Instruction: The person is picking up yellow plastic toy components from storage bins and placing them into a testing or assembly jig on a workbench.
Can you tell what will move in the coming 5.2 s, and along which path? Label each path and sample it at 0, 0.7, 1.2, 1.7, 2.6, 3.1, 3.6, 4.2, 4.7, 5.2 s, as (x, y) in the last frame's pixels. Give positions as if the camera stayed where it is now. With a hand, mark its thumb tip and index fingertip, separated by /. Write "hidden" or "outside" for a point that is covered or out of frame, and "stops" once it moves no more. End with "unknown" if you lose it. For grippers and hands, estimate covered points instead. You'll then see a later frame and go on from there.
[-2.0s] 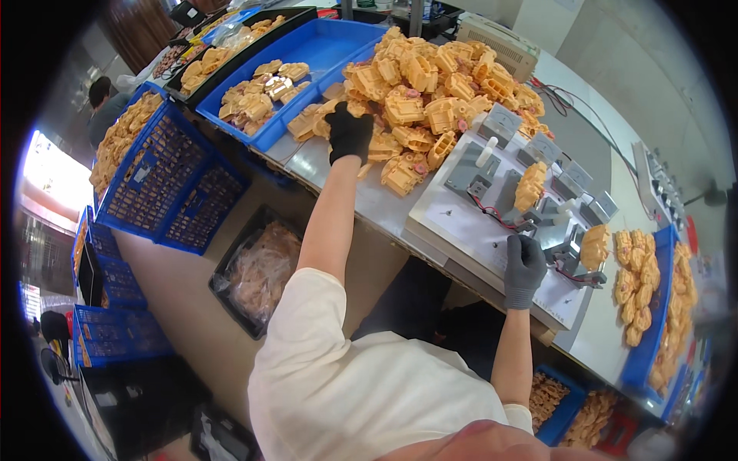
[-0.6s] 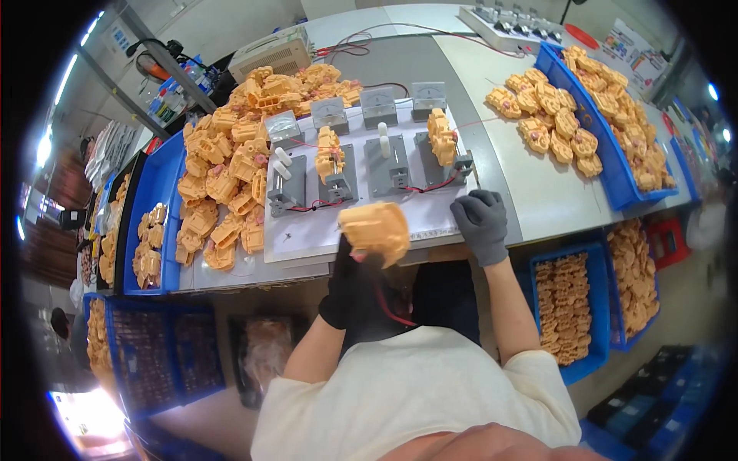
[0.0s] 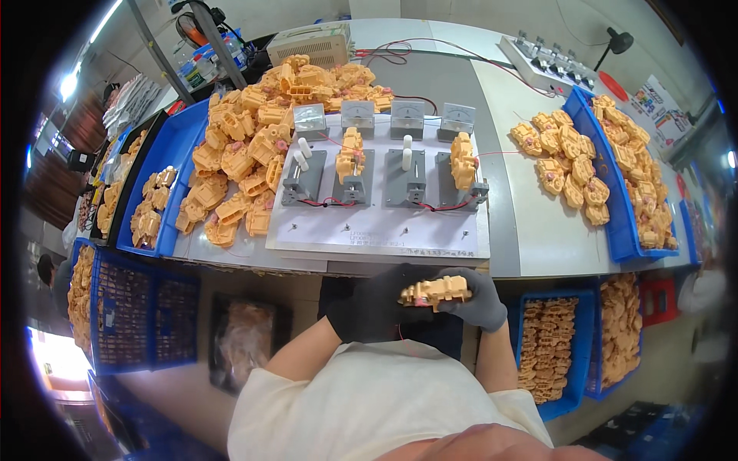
yellow plastic toy gearbox: (436, 292) (440, 294) (487, 239) (485, 247) (470, 255) (468, 248) (464, 134) (464, 150) (464, 162) (464, 162)
yellow plastic toy gearbox: (464, 160) (464, 160) (464, 160) (464, 160) (522, 133) (526, 140) stops
left hand: (424, 314)/(428, 282) (428, 313)/(430, 285) (484, 254)/(484, 222) (480, 262)/(487, 228) (463, 267)/(460, 242) (464, 262)/(460, 230) (465, 142)/(460, 118) (473, 176)/(474, 166) (455, 243)/(456, 231) (433, 244)/(434, 232)
right hand: (434, 313)/(439, 275) (483, 275)/(490, 251) (470, 250)/(470, 226) (484, 220)/(483, 209) (524, 121)/(522, 105) (510, 182)/(512, 164) (459, 210)/(470, 204) (464, 210)/(473, 204) (462, 232)/(472, 213) (476, 226)/(479, 217)

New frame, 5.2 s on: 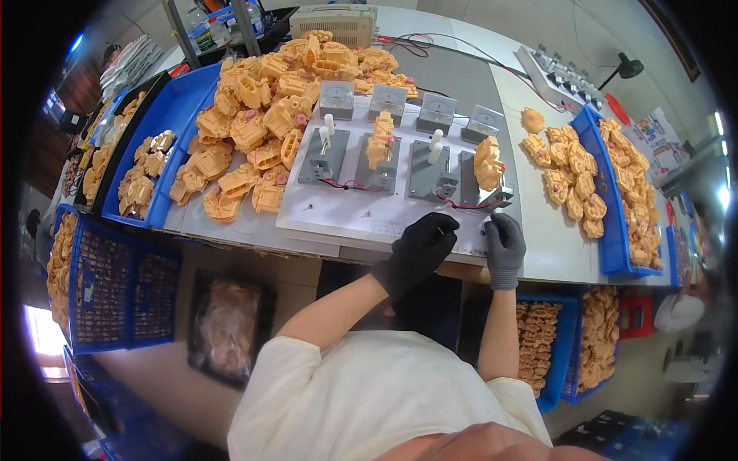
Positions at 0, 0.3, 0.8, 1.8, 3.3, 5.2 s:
left hand: (453, 238)/(453, 227) (484, 232)/(476, 198) (487, 213)/(473, 169) (500, 211)/(499, 161) (484, 208)/(500, 163) (483, 275)/(494, 267)

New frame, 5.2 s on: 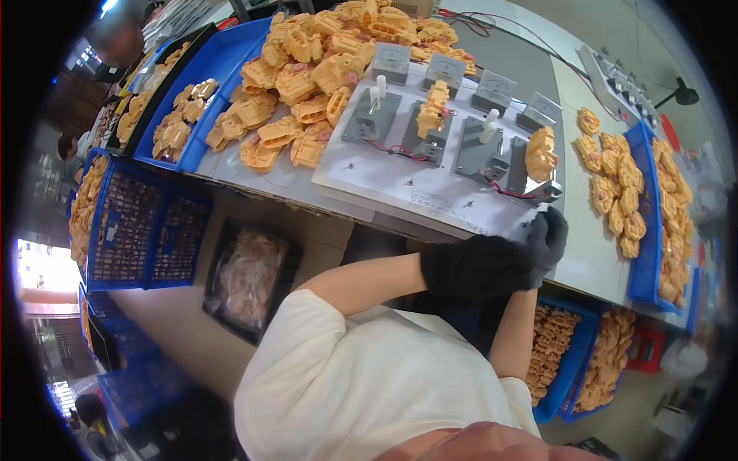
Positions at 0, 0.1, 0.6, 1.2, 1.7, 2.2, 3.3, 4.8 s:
yellow plastic toy gearbox: (432, 109) (432, 109) (432, 109) (432, 109) (432, 109) (432, 109) (436, 111) (630, 203)
yellow plastic toy gearbox: (259, 153) (259, 153) (259, 153) (259, 153) (259, 153) (259, 153) (259, 153) (240, 163)
left hand: (517, 269)/(530, 263) (461, 253)/(467, 248) (399, 163)/(399, 154) (395, 164)/(395, 152) (391, 163)/(388, 148) (388, 161)/(386, 148) (424, 168)/(444, 157) (230, 164)/(235, 159)
right hand: (542, 218)/(547, 209) (528, 224)/(534, 214) (410, 190)/(413, 184) (406, 196)/(408, 184) (403, 195)/(407, 181) (398, 191)/(403, 176) (431, 124)/(444, 99) (634, 193)/(644, 193)

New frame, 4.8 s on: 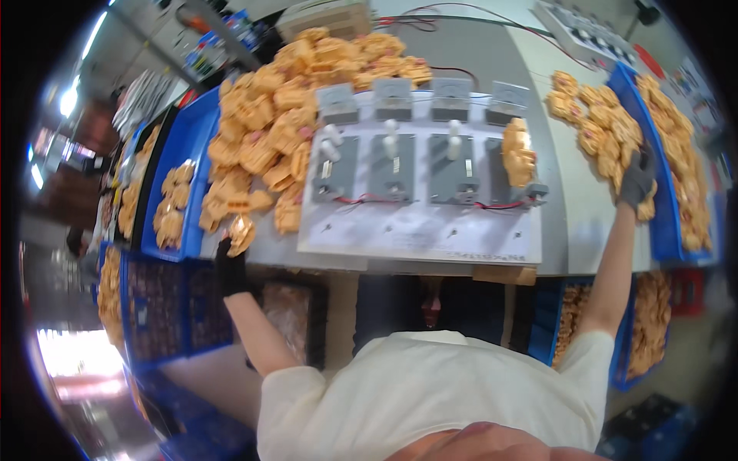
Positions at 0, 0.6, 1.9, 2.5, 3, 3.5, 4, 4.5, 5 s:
yellow plastic toy gearbox: (239, 234) (233, 236) (394, 119) (389, 145) stops
yellow plastic toy gearbox: (254, 202) (254, 202) (254, 202) (238, 181) (247, 190) (264, 253) (283, 306) hidden hidden
left hand: (229, 239)/(233, 233) (238, 241)/(232, 239) (407, 151)/(405, 127) (272, 181)/(251, 169) (263, 195)/(261, 198) (240, 213)/(238, 207) (287, 311)/(273, 300) (250, 265)/(232, 260) (447, 294)/(458, 285)
right hand: (633, 149)/(643, 144) (397, 215)/(405, 176) (404, 230)/(399, 194) (398, 214)/(413, 195) (535, 231)/(545, 220) (545, 228)/(553, 218) (552, 225)/(559, 215) (527, 229)/(529, 226) (531, 243)/(537, 230)

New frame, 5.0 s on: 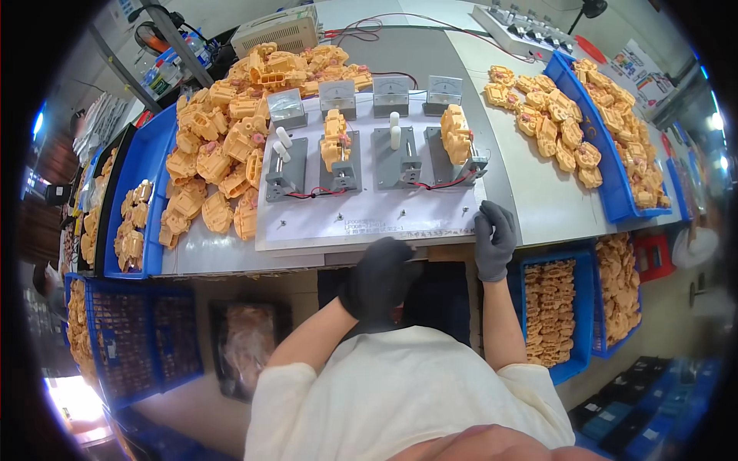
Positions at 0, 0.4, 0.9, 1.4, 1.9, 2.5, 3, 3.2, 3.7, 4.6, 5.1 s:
yellow plastic toy gearbox: (455, 135) (455, 135) (456, 131) (232, 158) (145, 191) hidden hidden hidden hidden hidden hidden
yellow plastic toy gearbox: (246, 217) (246, 217) (246, 217) (246, 217) (246, 217) (246, 217) (250, 219) (229, 217) (194, 223) (457, 99) (455, 106)
left hand: (405, 276)/(413, 263) (426, 265)/(441, 254) (461, 166)/(464, 138) (485, 80)/(460, 39) (138, 189)/(129, 195) (235, 202)/(228, 196) (263, 209)/(242, 199) (224, 203)/(225, 195) (188, 226)/(190, 210) (471, 125)/(469, 97) (471, 136)/(467, 119)
right hand: (481, 220)/(484, 206) (469, 216)/(478, 202) (455, 187)/(472, 165) (476, 178)/(482, 175) (494, 183)/(514, 165) (497, 185)/(511, 171) (488, 190)/(499, 174) (484, 192)/(494, 176) (354, 227)/(351, 208) (459, 184)/(468, 184) (462, 183)/(471, 181)

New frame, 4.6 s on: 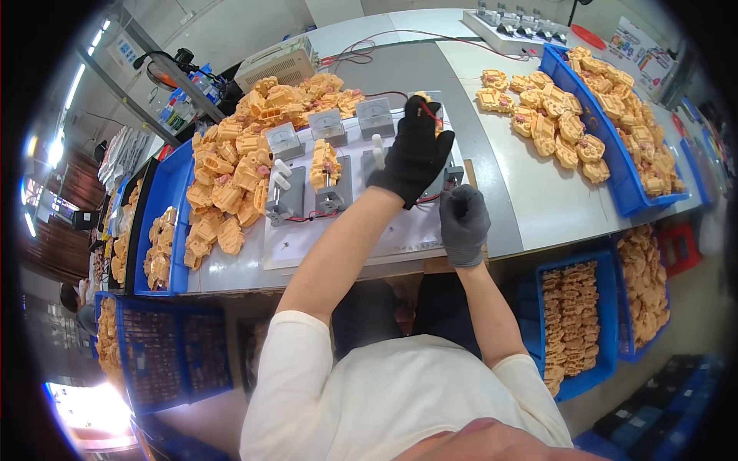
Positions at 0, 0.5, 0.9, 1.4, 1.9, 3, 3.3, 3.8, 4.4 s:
yellow plastic toy gearbox: (429, 113) (433, 119) (430, 132) (434, 146) stops
left hand: (449, 136)/(441, 108) (454, 147)/(449, 130) (467, 161)/(448, 138) (384, 255)/(390, 244) (406, 221)/(414, 204) (323, 198)/(324, 188) (315, 181)/(328, 175) (347, 236)/(346, 219) (450, 197)/(431, 152)
right hand: (446, 196)/(453, 194) (449, 194)/(457, 192) (452, 192)/(462, 183) (455, 217)/(459, 194) (468, 202)/(466, 197) (369, 237)/(366, 229) (344, 245)/(344, 229) (353, 246)/(351, 232) (454, 217)/(455, 211)

